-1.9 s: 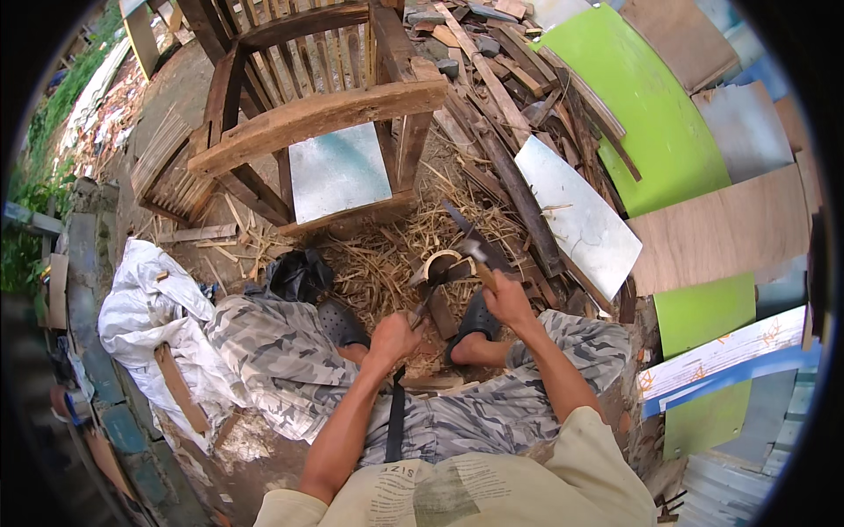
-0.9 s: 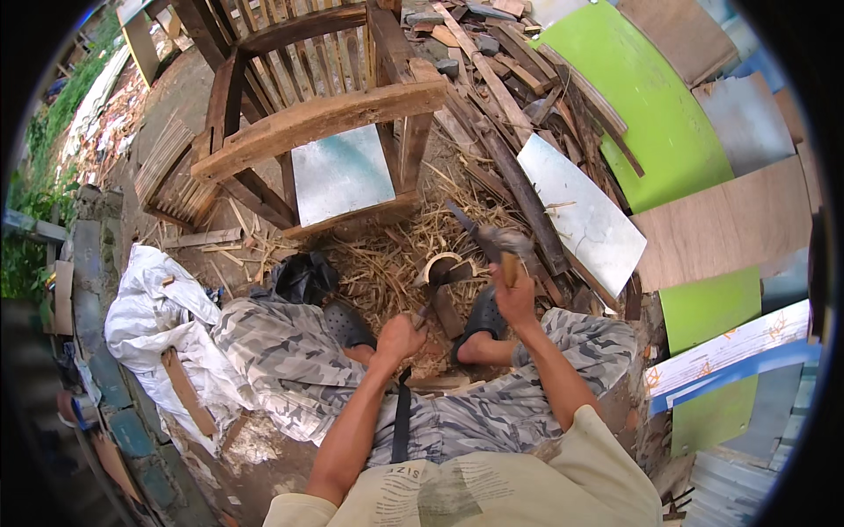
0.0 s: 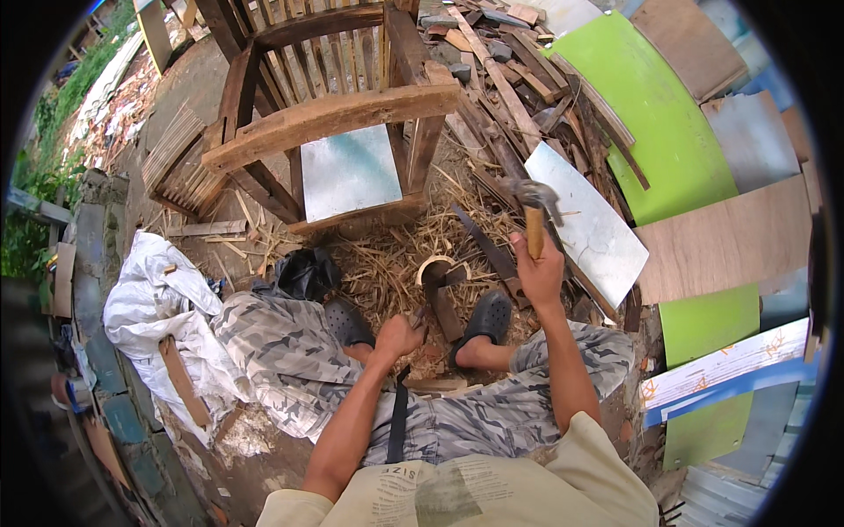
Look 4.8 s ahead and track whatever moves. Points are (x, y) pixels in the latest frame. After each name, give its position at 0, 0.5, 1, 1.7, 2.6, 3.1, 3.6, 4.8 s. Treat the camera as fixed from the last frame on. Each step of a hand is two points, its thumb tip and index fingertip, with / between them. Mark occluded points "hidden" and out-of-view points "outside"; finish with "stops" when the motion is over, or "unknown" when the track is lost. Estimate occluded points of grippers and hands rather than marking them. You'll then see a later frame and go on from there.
claw hammer with wooden handle: (534, 227) (513, 233) (510, 232) (508, 256) (489, 259) (478, 299) (470, 287) (502, 286)
long dark machete: (429, 294) (425, 294) (429, 294) (429, 303) (418, 347) (421, 340) (416, 336) (399, 302)
long narrow bamboo strip: hidden hidden hidden hidden (453, 339) (453, 339) (453, 339) (333, 76)
left hand: (425, 327)/(407, 330) (423, 325)/(406, 329) (427, 322)/(409, 328) (428, 327)/(412, 332) (415, 346)/(403, 350) (418, 337)/(400, 345) (423, 331)/(403, 344) (412, 310)/(400, 320)
right hand: (513, 236)/(520, 241) (502, 241)/(511, 243) (505, 242)/(513, 244) (492, 265)/(502, 266) (485, 283)/(490, 282) (477, 312)/(485, 315) (467, 299)/(478, 297) (364, 98)/(364, 70)

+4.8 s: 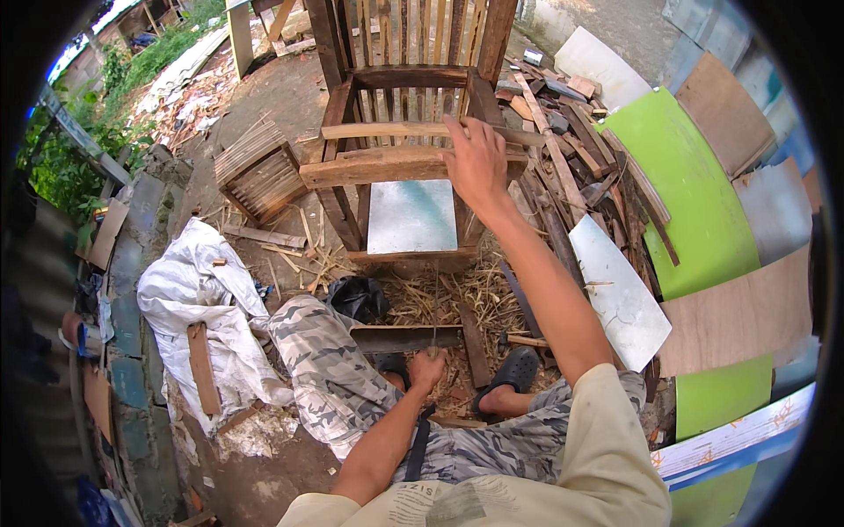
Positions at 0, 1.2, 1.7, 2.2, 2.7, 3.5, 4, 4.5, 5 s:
long dark machete: (434, 343) (490, 350) (531, 327) (515, 316) (505, 317) stops
curved split bamboo section: (405, 339) (412, 319) (475, 310) (486, 327) (493, 340) stops
left hand: (445, 351)/(432, 359) (405, 321)/(399, 324) (464, 323)/(462, 309) (473, 338)/(475, 314) (481, 348)/(485, 321) (486, 335)/(492, 334) (486, 336)/(491, 335) (485, 336)/(492, 334) (459, 344)/(467, 343)
right hand: (445, 154)/(449, 130) (482, 357)/(479, 373) (523, 347)/(523, 353) (501, 366)/(521, 339) (492, 370)/(512, 341) (484, 383)/(504, 352) (484, 381)/(503, 351) (485, 381)/(505, 349) (485, 374)/(503, 346)

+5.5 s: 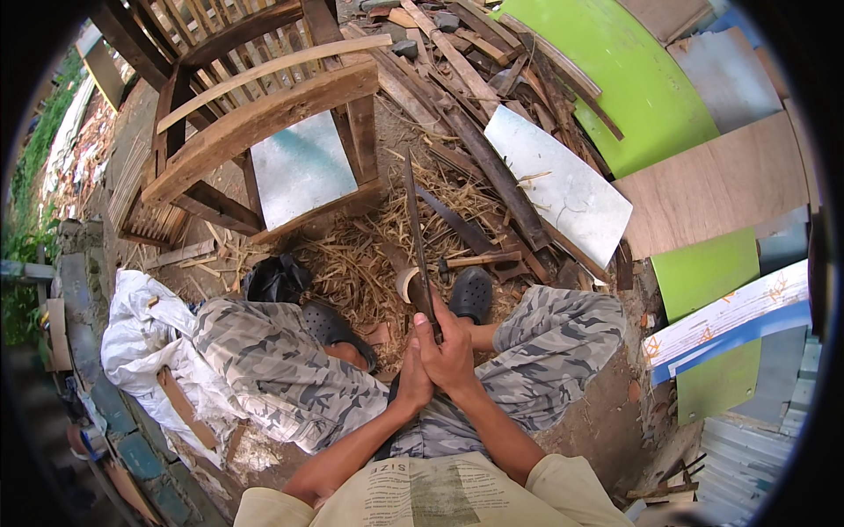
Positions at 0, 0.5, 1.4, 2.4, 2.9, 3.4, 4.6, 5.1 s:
left hand: (414, 338)/(435, 329) (413, 337)/(434, 341) (400, 352)/(397, 344) stops
right hand: (420, 318)/(431, 283) (425, 279)/(423, 256) (416, 286)/(422, 271) stops

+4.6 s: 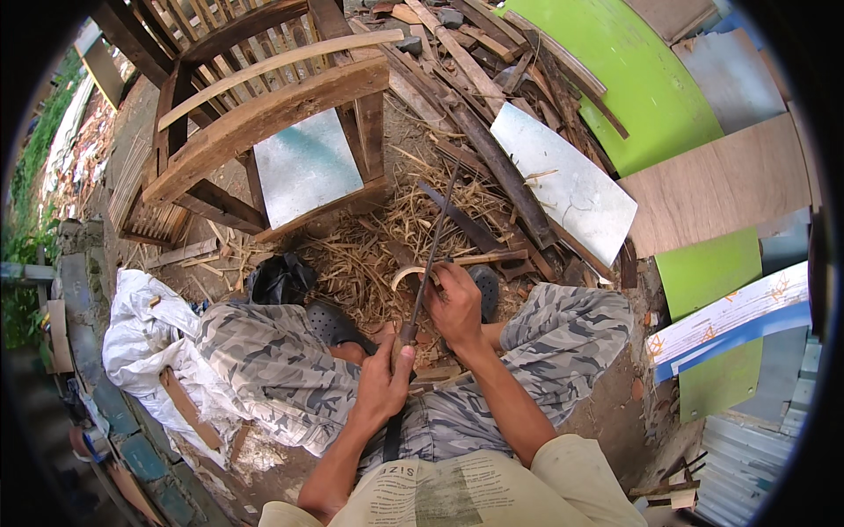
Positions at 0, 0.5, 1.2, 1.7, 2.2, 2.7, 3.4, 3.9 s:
claw hammer with wooden handle: (484, 258) (484, 258) (477, 259) (473, 262) (466, 263) (554, 214) (520, 286) (503, 268)
left hand: (410, 348)/(406, 342) (410, 348)/(405, 342) (409, 337)/(399, 331) (411, 336)/(405, 334) (412, 335)/(402, 332) (412, 329)/(404, 333) (408, 331)/(400, 336) (404, 331)/(399, 343)
right hand: (426, 280)/(432, 267) (426, 280)/(431, 266) (495, 260)/(495, 251) (493, 262)/(491, 256) (482, 265)/(483, 261) (545, 258)/(550, 244) (514, 326)/(524, 296) (508, 314)/(517, 287)

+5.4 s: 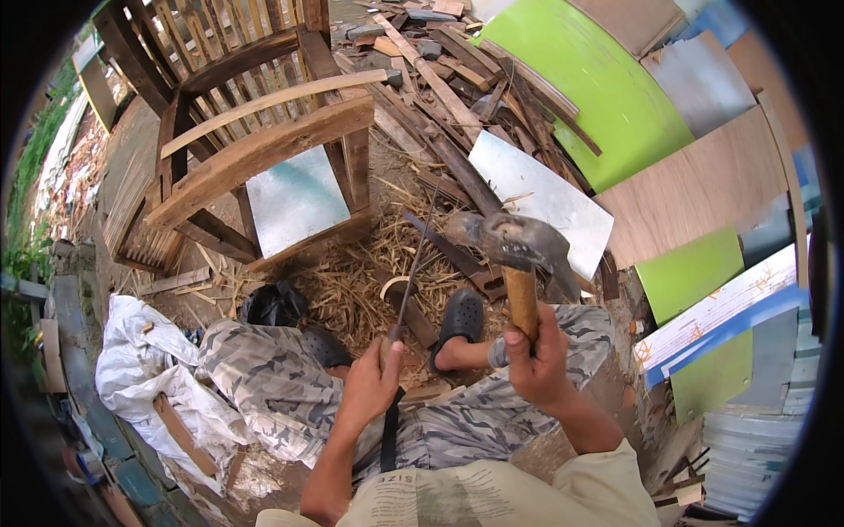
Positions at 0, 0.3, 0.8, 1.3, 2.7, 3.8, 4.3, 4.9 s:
claw hammer with wooden handle: (521, 290) (460, 287) (480, 290) (532, 297) (471, 331) (516, 354) (500, 340) (484, 287)
long dark machete: (413, 273) (404, 288) (413, 284) (419, 282) (411, 291) (410, 306) (406, 304) (403, 302)
right hand: (494, 333)/(502, 302) (480, 329)/(487, 309) (486, 335)/(492, 317) (513, 342)/(515, 332) (473, 356)/(480, 345) (481, 362)/(488, 352) (474, 352)/(479, 344) (478, 310)/(486, 310)

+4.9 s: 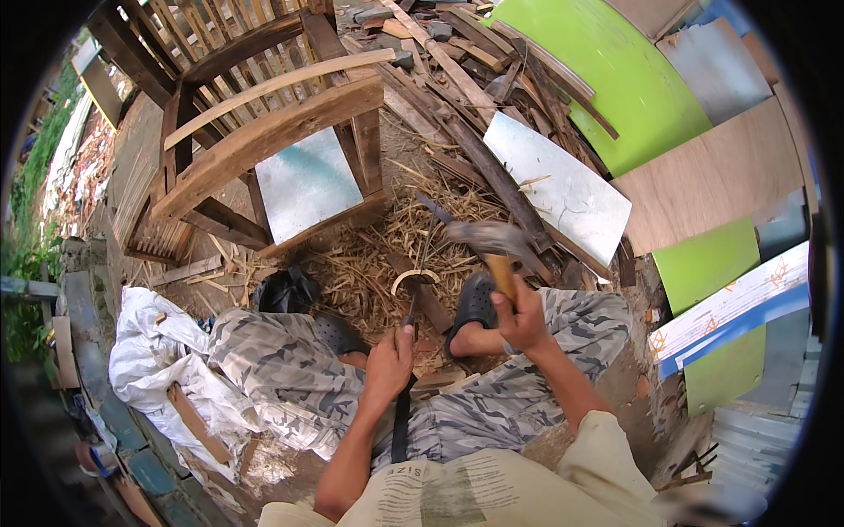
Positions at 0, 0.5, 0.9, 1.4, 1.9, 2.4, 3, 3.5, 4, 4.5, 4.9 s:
claw hammer with wooden handle: (500, 270) (486, 271) (511, 248) (509, 240) (482, 246) (462, 259) (469, 261) (464, 258) (453, 277) (456, 304) (456, 304)
curved split bamboo section: (414, 283) (414, 283) (414, 283) (414, 283) (414, 283) (414, 283) (414, 283) (414, 283) (420, 262) (421, 253) (419, 272)
left hand: (407, 328)/(403, 342) (404, 326)/(400, 344) (402, 325)/(400, 344) (398, 323)/(401, 345) (397, 318)/(399, 339) (404, 317)/(403, 336) (408, 315)/(405, 333) (409, 313)/(407, 329) (413, 307)/(414, 323) (411, 309)/(412, 310) (405, 270)/(392, 247)
right hand: (494, 295)/(502, 295) (482, 291)/(493, 285) (492, 275)/(501, 269) (496, 271)/(506, 270) (482, 271)/(494, 282) (474, 281)/(488, 281) (481, 280)/(495, 281) (474, 276)/(488, 278) (458, 289)/(468, 295) (418, 308)/(425, 312) (412, 319)/(423, 317)

